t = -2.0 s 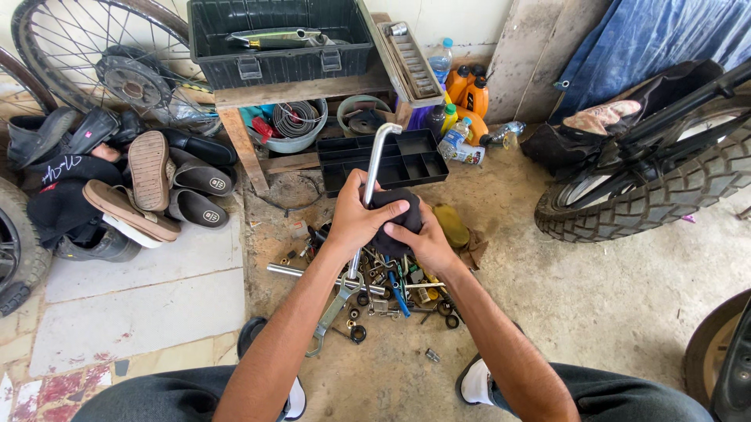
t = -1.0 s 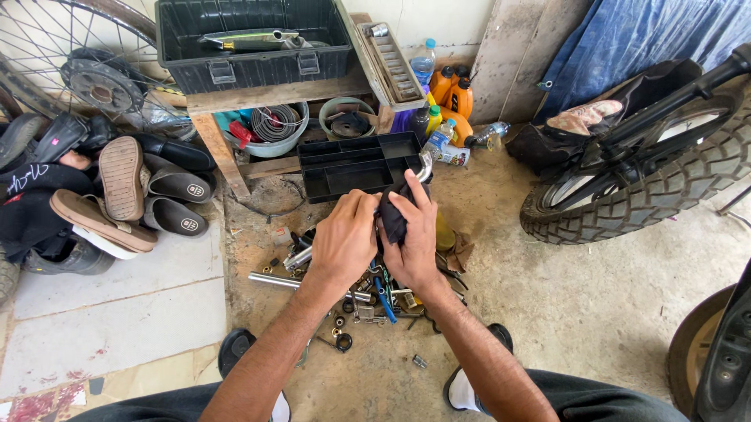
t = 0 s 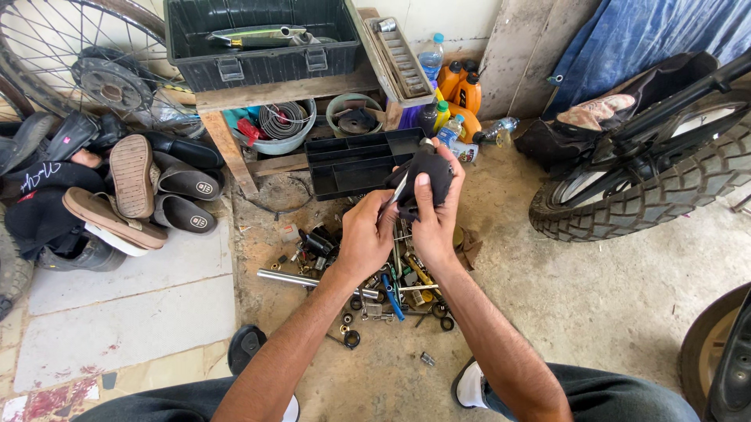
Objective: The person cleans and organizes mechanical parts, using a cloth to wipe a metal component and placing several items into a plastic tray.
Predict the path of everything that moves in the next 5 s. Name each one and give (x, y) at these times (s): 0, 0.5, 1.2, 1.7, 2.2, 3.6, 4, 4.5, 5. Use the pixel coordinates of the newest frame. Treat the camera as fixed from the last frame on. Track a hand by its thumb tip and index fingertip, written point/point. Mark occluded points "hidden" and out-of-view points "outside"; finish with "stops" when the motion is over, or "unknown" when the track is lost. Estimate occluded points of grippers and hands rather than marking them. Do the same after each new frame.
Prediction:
chrome L-shaped socket wrench: (395, 197) (382, 200) (346, 161) (343, 172) (336, 181) (329, 170) (366, 164) (358, 136) (329, 143)
black cloth: (424, 182) (441, 164) (368, 196) (364, 220) (357, 235) (418, 180) (414, 155) (384, 182) (393, 186)
left hand: (395, 205)/(394, 195) (383, 176)/(397, 170) (336, 149)/(356, 146) (323, 156)/(350, 139) (316, 158)/(338, 156) (379, 184)/(348, 169) (376, 170)/(369, 161) (368, 132)/(374, 137) (295, 115)/(308, 118)
right hand: (423, 177)/(439, 146) (438, 159)/(462, 127) (358, 201)/(373, 168) (354, 227)/(365, 196) (351, 242)/(360, 213) (401, 195)/(401, 161) (396, 166)/(416, 129) (371, 185)/(388, 150) (386, 194)/(388, 158)

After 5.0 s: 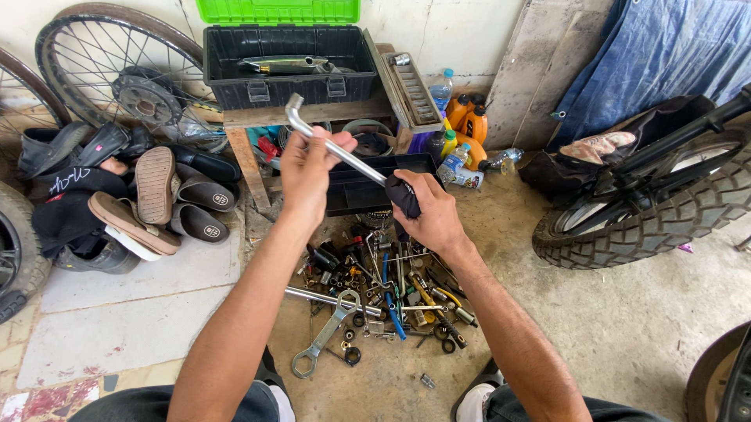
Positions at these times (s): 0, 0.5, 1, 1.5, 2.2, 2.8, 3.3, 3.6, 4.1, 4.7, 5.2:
chrome L-shaped socket wrench: (346, 156) (325, 160) (332, 161) (351, 184) (387, 233) (390, 236) (392, 234) (407, 210) (418, 139) (425, 95) (446, 57)
black cloth: (402, 196) (402, 187) (374, 190) (422, 216) (437, 261) (440, 279) stops
left hand: (318, 129)/(329, 133) (276, 115)/(303, 124) (275, 123)/(313, 143) (317, 143)/(341, 159) (394, 208)/(398, 204) (388, 212)/(396, 211) (391, 191)/(392, 194) (398, 164)/(394, 168) (409, 121)/(400, 125) (424, 95)/(423, 103) (444, 99)/(441, 100)
right hand: (396, 205)/(399, 171) (391, 183)/(406, 154) (365, 193)/(382, 168) (423, 215)/(437, 202) (436, 266)/(450, 252) (422, 256)/(435, 247) (392, 247)/(385, 251) (406, 234)/(404, 227) (424, 183)/(423, 179) (422, 147)/(420, 147) (466, 86)/(479, 71)

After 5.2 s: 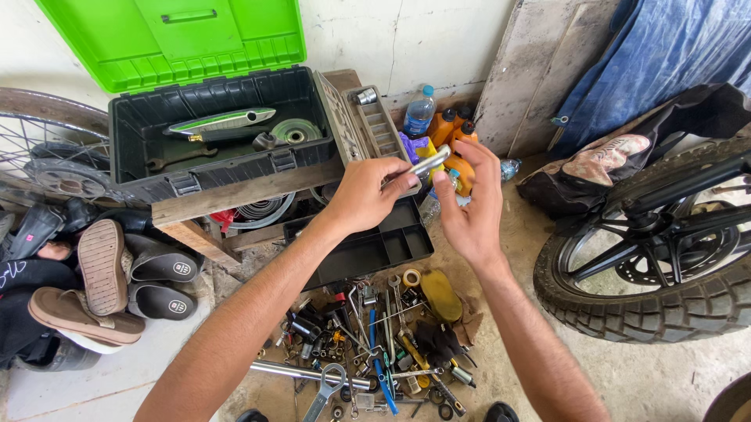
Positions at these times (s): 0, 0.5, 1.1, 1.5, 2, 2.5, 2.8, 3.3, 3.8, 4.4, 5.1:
chrome L-shaped socket wrench: (405, 177) (350, 182) (381, 149) (379, 145) (370, 153) (367, 156) (371, 158) (376, 148) stops
left hand: (416, 180)/(413, 176) (411, 217)/(394, 203) (387, 186)/(377, 141) (381, 166)/(384, 145) (374, 174)/(370, 155) (370, 183)/(360, 165) (373, 178)/(370, 156) (380, 171)/(371, 150) (373, 189)/(367, 164) (367, 205)/(354, 201) (338, 306)/(328, 305)
right hand: (444, 178)/(461, 153) (416, 204)/(414, 221) (401, 185)/(394, 185) (390, 172)/(385, 175) (379, 177)/(381, 180) (383, 192)/(383, 186) (390, 184)/(387, 177) (394, 177)/(397, 171) (398, 197)/(401, 189) (394, 233)/(396, 225) (386, 330)/(390, 323)

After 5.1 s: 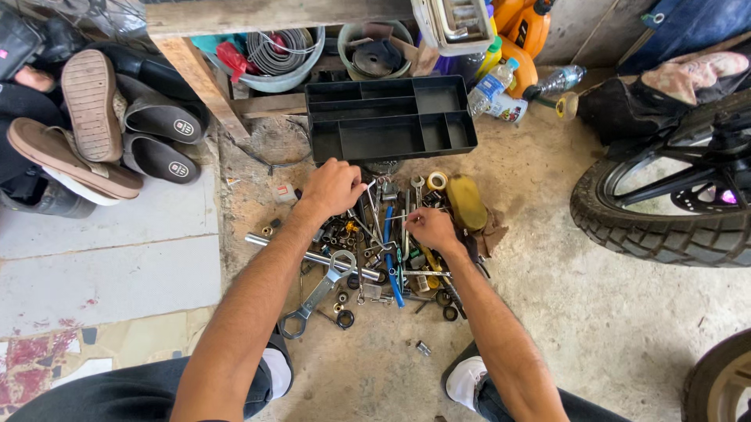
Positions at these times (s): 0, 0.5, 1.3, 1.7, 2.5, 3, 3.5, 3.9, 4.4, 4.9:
black cloth: (466, 246) (466, 246) (466, 246) (466, 246) (466, 246) (466, 246) (466, 246) (466, 246) (450, 238) (475, 202)
small gold bolt with star-shaped head: hidden hidden (357, 230) (374, 214) (450, 230) (457, 237) (463, 222) (431, 194) (424, 191) (441, 155)
left hand: (365, 187)/(353, 186) (361, 218)/(355, 207) (342, 229)/(337, 218) (356, 215)/(356, 214) (445, 236)/(448, 223) (446, 238)/(455, 226) (460, 231)/(469, 217) (430, 200)/(433, 191) (423, 196)/(428, 189) (437, 166)/(446, 149)
right hand: (406, 225)/(411, 220) (393, 247)/(397, 241) (365, 236)/(366, 229) (380, 216)/(381, 216) (469, 221)/(450, 236) (486, 223)/(464, 243) (497, 197)/(476, 217) (460, 213)/(480, 210) (441, 242)/(464, 236) (478, 196)/(480, 175)

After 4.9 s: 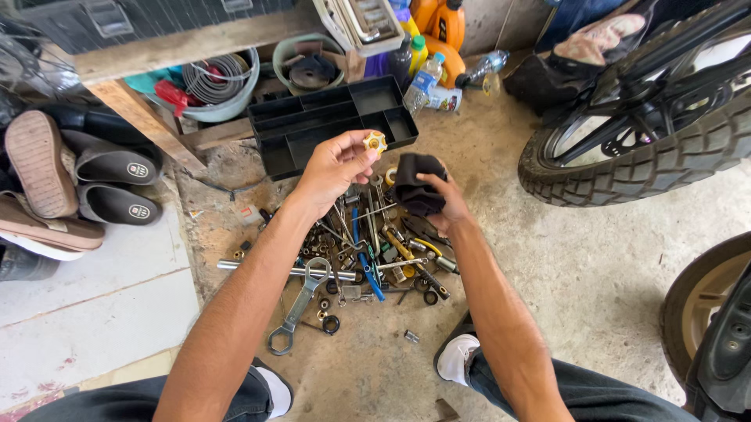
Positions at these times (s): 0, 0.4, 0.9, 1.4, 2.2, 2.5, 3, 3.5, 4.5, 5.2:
black cloth: (419, 183) (409, 151) (393, 210) (369, 229) (406, 232) (420, 204) (410, 216) (421, 196) (416, 232) (419, 207)
small gold bolt with star-shaped head: (375, 143) (372, 115) (374, 159) (365, 152) (381, 179) (388, 189) (378, 149) (376, 159) (373, 172) (384, 184)
left hand: (373, 153)/(380, 138) (376, 130)/(374, 107) (388, 184)/(378, 149) (346, 182)/(359, 152) (393, 199)/(385, 186) (398, 209)/(390, 191) (382, 170)/(383, 143) (371, 174)/(379, 152) (371, 194)/(377, 159) (376, 192)/(385, 174)
right hand: (422, 178)/(421, 160) (409, 147)/(420, 105) (401, 199)/(407, 152) (387, 222)/(375, 174) (404, 215)/(390, 170) (422, 203)/(401, 157) (404, 193)/(419, 154) (429, 183)/(426, 134) (426, 203)/(395, 183) (413, 189)/(403, 150)

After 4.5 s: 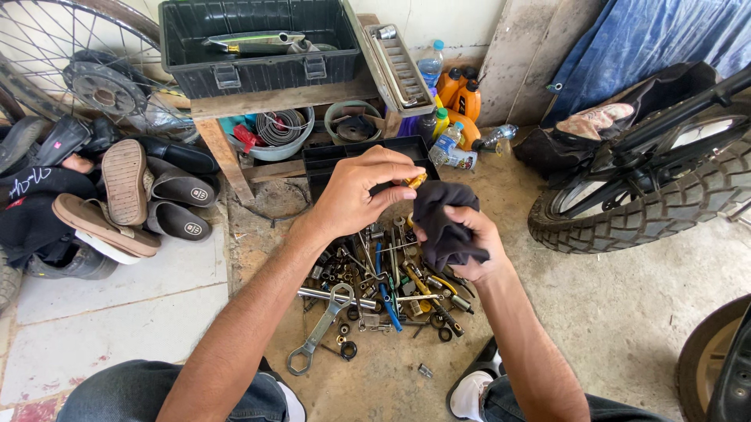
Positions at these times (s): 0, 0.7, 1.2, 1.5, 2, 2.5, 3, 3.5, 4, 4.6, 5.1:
black cloth: (446, 225) (452, 198) (452, 194) (433, 213) (456, 211) (476, 196) (443, 209) (466, 206) (442, 201) (457, 215) (447, 206)
small gold bolt with star-shaped head: (417, 181) (421, 195) (410, 166) (409, 192) (426, 200) (421, 181) (415, 170) (396, 151) (410, 173) (435, 203) (418, 192)
left hand: (413, 197)/(421, 171) (415, 200)/(421, 189) (396, 168)/(408, 158) (407, 193)/(416, 187) (421, 205)/(428, 189) (411, 184)/(415, 173) (410, 180)/(409, 170) (377, 146)/(385, 159) (399, 157)/(413, 169) (431, 196)/(437, 198) (414, 186)/(417, 191)
right hand: (452, 212)/(428, 198) (443, 198)/(440, 166) (445, 192)/(466, 164) (420, 212)/(425, 174) (447, 198)/(441, 185) (472, 183)/(490, 160) (435, 199)/(443, 177) (459, 195)/(468, 174) (423, 207)/(439, 182) (456, 192)/(445, 185) (453, 193)/(448, 189)

